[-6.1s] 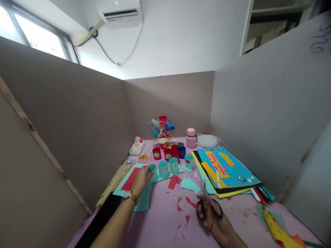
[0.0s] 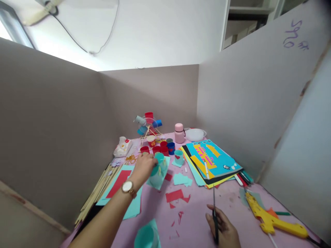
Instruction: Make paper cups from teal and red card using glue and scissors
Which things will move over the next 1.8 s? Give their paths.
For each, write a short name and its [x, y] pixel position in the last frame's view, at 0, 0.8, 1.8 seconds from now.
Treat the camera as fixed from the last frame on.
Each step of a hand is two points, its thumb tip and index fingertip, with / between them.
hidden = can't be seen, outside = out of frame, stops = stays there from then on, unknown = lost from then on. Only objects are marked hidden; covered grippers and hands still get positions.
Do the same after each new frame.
black-handled scissors: [215, 215] [211, 222] [199, 189]
left hand: [159, 167]/[159, 161] [129, 231]/[133, 222] unknown
right hand: [207, 214]/[208, 208] [201, 223]/[202, 216] [189, 189]/[192, 181]

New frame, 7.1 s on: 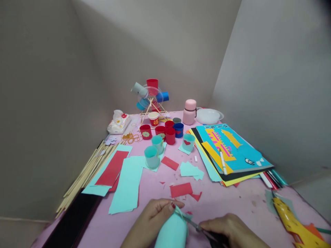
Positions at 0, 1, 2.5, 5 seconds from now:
black-handled scissors: hidden [216, 223] [217, 227] [215, 245]
teal paper cup with yellow flower: [172, 233] [172, 218] [172, 223] [170, 226]
left hand: [178, 201]/[183, 206] [159, 231]/[172, 183] [152, 227]/[171, 188] [170, 208]/[166, 210]

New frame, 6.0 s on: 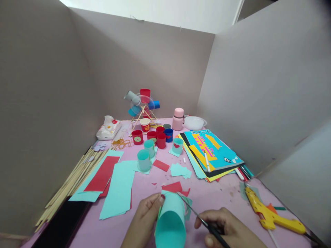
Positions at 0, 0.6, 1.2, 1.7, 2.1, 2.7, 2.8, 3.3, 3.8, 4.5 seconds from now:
black-handled scissors: [204, 223] [197, 202] [198, 192] [189, 191] [189, 191] [189, 198] [191, 190] [194, 194] [210, 196] [200, 189]
teal paper cup with yellow flower: [171, 220] [180, 218] [172, 196] [155, 192] [154, 191] [155, 187] [154, 185] [157, 183] stops
left hand: [167, 194]/[168, 211] [170, 193]/[174, 204] [177, 211]/[152, 177] [144, 193]/[147, 175] [138, 191]/[150, 179] [143, 185]/[152, 178] [144, 184]/[153, 177] [151, 184]/[143, 176] [181, 192]/[179, 203] [161, 188]/[159, 181]
right hand: [203, 241]/[194, 233] [192, 232]/[183, 191] [195, 187]/[185, 183] [185, 191]/[179, 192] [194, 180]/[178, 192] [194, 192]/[179, 198] [197, 188]/[182, 191] [199, 188]/[185, 192] [214, 191]/[202, 198] [202, 184]/[187, 186]

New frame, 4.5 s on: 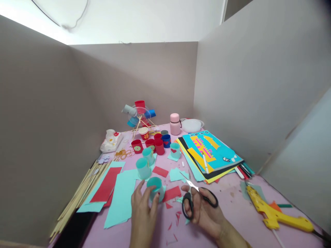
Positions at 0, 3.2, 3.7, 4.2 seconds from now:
black-handled scissors: [195, 192] hidden hidden [177, 212]
teal paper cup with yellow flower: [155, 189] hidden hidden [160, 210]

